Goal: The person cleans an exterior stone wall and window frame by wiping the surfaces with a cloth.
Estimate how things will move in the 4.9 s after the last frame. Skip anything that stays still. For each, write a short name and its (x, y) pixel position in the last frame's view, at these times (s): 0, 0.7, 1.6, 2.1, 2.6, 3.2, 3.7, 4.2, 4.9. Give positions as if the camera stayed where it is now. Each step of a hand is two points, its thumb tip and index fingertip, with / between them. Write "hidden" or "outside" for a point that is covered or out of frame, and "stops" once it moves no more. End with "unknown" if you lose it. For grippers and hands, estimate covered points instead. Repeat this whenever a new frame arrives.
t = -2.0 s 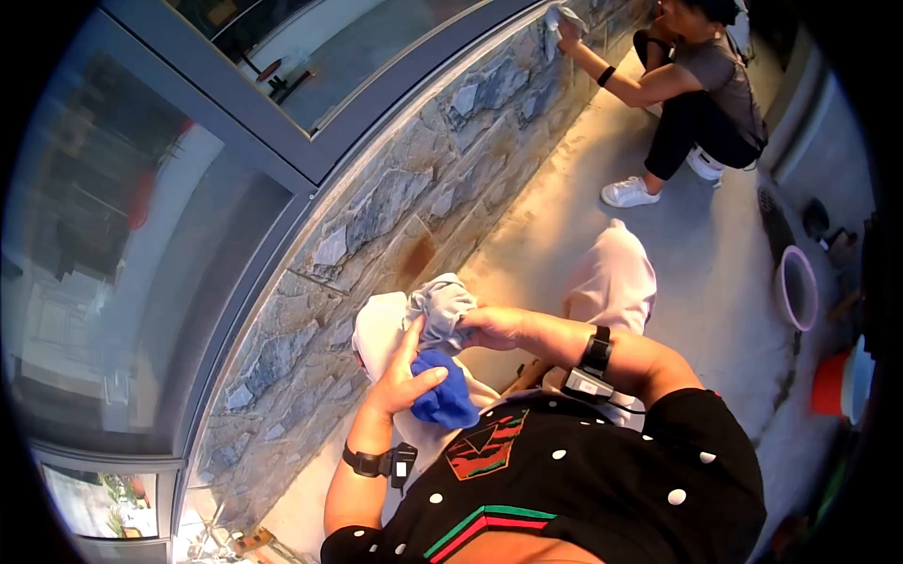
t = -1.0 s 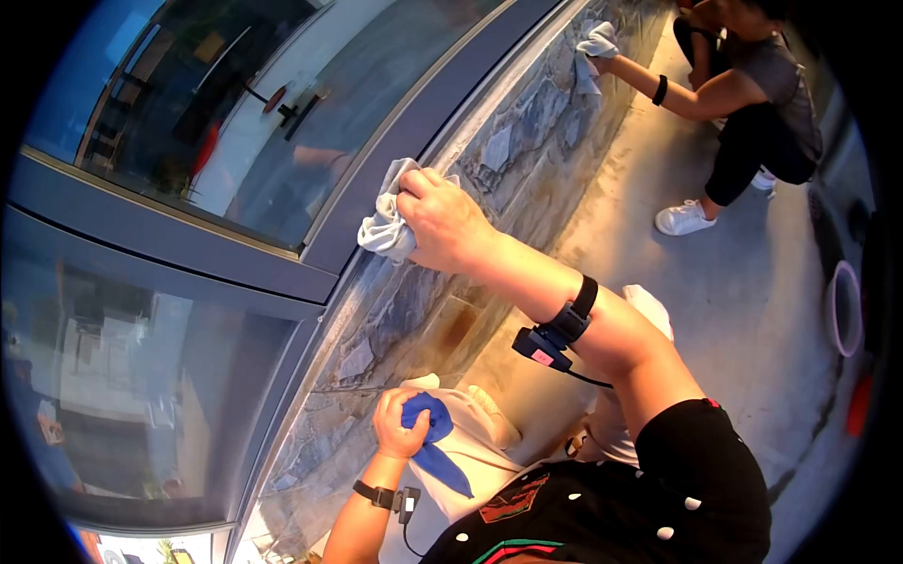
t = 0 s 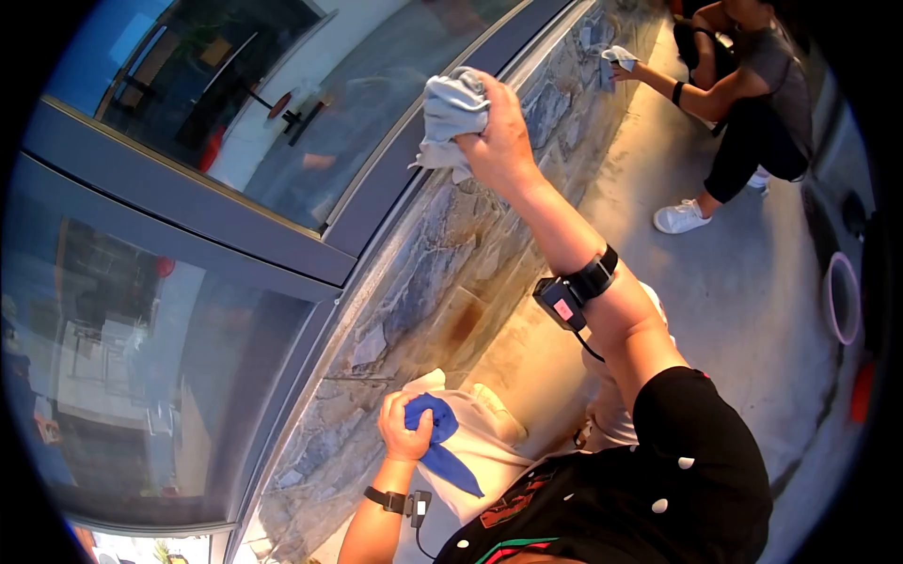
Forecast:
light gray cloth: (451, 116) (349, 270) (531, 105) (459, 233) (538, 156) (460, 254) (514, 209) (478, 283) (536, 200)
right hand: (459, 126)/(473, 74) (381, 278)/(349, 261) (532, 110)/(547, 90) (454, 264)/(474, 212) (530, 151)/(540, 154) (458, 266)/(478, 237) (511, 218)/(514, 213) (476, 287)/(480, 288) (536, 213)/(540, 201)

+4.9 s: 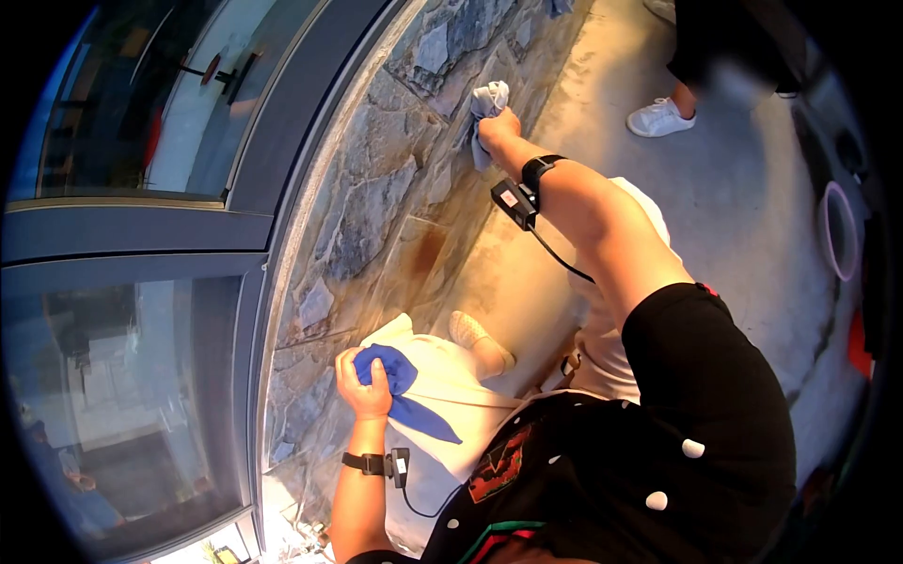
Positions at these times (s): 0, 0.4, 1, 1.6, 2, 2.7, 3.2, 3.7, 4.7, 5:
light gray cloth: (487, 107) (455, 171) (371, 231) (367, 158) (370, 203) (356, 200) (354, 192) (378, 178) (331, 203) (364, 285)
right hand: (488, 122)/(492, 108) (447, 170)/(453, 173) (393, 243)/(380, 212) (382, 173)/(379, 140) (396, 209)/(381, 178) (374, 209)/(370, 176) (374, 201)/(371, 167) (399, 185)/(390, 145) (356, 202)/(333, 174) (371, 275)/(361, 271)

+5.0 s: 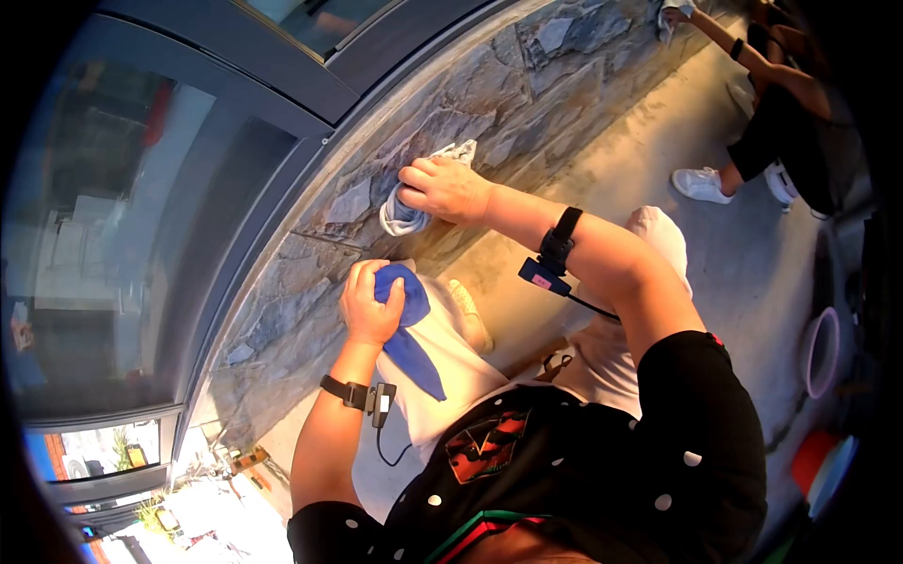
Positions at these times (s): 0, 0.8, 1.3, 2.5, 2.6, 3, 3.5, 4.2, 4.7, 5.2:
light gray cloth: (409, 204) (436, 153) (430, 171) (535, 46) (526, 55) (591, 22) (571, 50) (571, 56) (539, 27) (455, 40)
dark blue cloth: (406, 316) (401, 306) (405, 304) (398, 298) (400, 296) (393, 298) stops
left hand: (399, 280)/(385, 266) (389, 268)/(371, 247) (394, 266)/(382, 252) (383, 255)/(370, 245) (387, 255)/(373, 246) (379, 257)/(369, 248) (377, 264)/(366, 255) unknown
right hand: (419, 198)/(412, 190) (457, 143)/(444, 133) (453, 158)/(442, 147) (525, 69)/(555, 35) (531, 81)/(545, 42) (600, 22)/(624, 21) (575, 56)/(587, 58) (567, 65)/(585, 62) (545, 47)/(558, 18) (483, 71)/(470, 25)

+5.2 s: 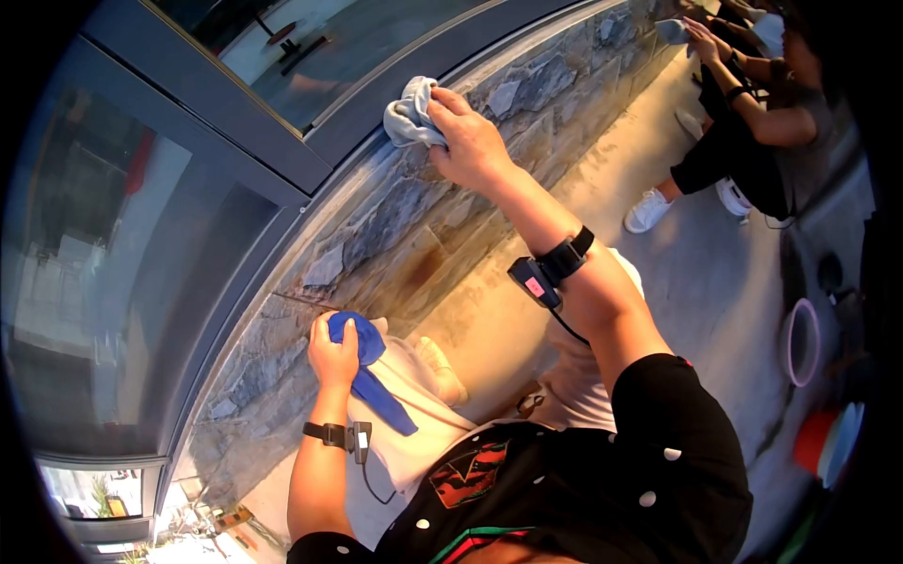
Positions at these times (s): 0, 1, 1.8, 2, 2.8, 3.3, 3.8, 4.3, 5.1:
light gray cloth: (412, 116) (404, 92) (286, 183) (311, 208) (277, 191) (369, 137) (321, 190) (413, 89) (463, 133)
right hand: (436, 143)/(424, 102) (419, 96)/(424, 66) (325, 204)/(295, 183) (351, 230)/(334, 208) (311, 207)/(282, 193) (384, 142)/(383, 110) (345, 190)/(319, 163) (413, 102)/(417, 90) (477, 121)/(475, 97)

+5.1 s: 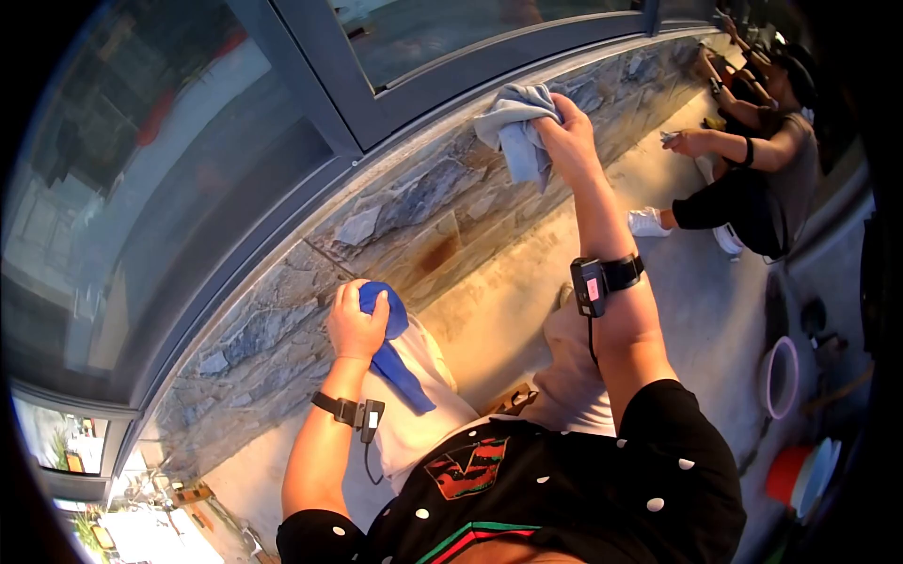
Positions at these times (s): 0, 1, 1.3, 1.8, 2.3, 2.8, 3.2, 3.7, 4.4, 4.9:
light gray cloth: (516, 125) (413, 151) (470, 119) (383, 180) (380, 197) (270, 206) (185, 294) (316, 176) (194, 295) (307, 181)
dark blue cloth: (389, 330) (392, 328) (390, 330) (391, 327) (390, 327) (386, 325) (411, 380) (388, 334) (406, 383) (381, 337)
left hand: (382, 294)/(366, 284) (385, 293)/(370, 284) (382, 294)/(366, 284) (385, 294)/(369, 283) (382, 294)/(366, 283) (383, 293)/(365, 281) (387, 307)/(384, 290) (384, 295)/(367, 284) (359, 289)/(370, 277) (376, 300)/(360, 289)
right hand: (532, 117)/(531, 98) (428, 178)/(422, 142) (488, 121)/(495, 98) (410, 179)/(393, 148) (396, 198)/(397, 168) (297, 229)/(271, 218) (205, 309)/(189, 303) (356, 185)/(324, 172) (214, 302)/(205, 297) (338, 190)/(313, 175)

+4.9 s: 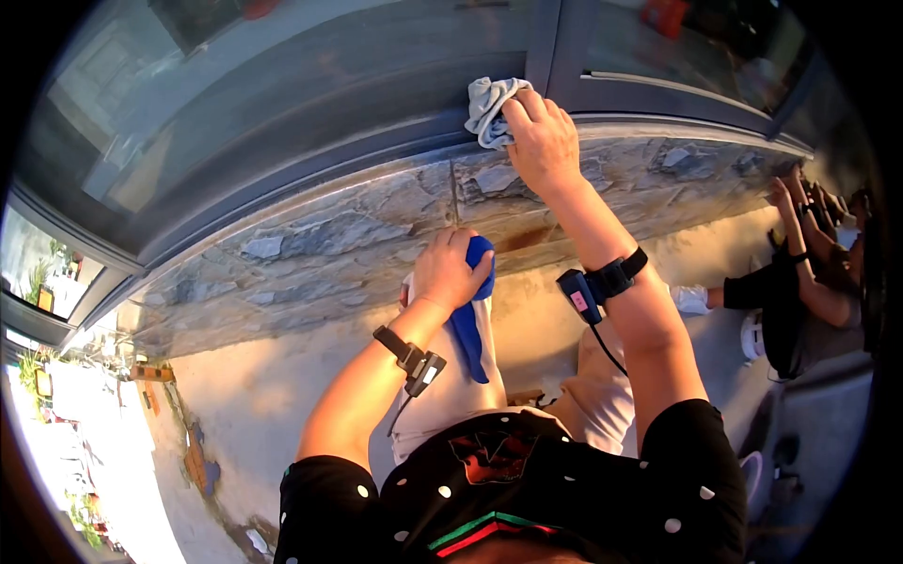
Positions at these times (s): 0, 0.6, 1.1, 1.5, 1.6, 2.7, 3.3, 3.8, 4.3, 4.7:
light gray cloth: (492, 109) (404, 137) (637, 128) (677, 130) (695, 158) (628, 156) (643, 159) (530, 177) (623, 157) (522, 196)
dark blue cloth: (476, 292) (477, 289) (496, 281) (509, 278) (507, 279) (496, 281) (495, 236) (468, 251) (482, 255) (476, 268)
left hand: (489, 254)/(473, 237) (489, 253)/(474, 232) (507, 246)/(492, 230) (519, 245)/(507, 230) (517, 245)/(506, 230) (503, 243)/(493, 219) (487, 195)/(492, 168) (466, 213)/(478, 205) (496, 222)/(500, 220) (491, 229)/(493, 224)
right hand: (515, 134)/(507, 107) (427, 155)/(422, 143) (630, 150)/(648, 129) (677, 149)/(686, 138) (699, 161)/(704, 160) (608, 173)/(628, 163) (641, 163)/(652, 158) (526, 201)/(525, 188) (607, 168)/(634, 152) (523, 222)/(516, 211)

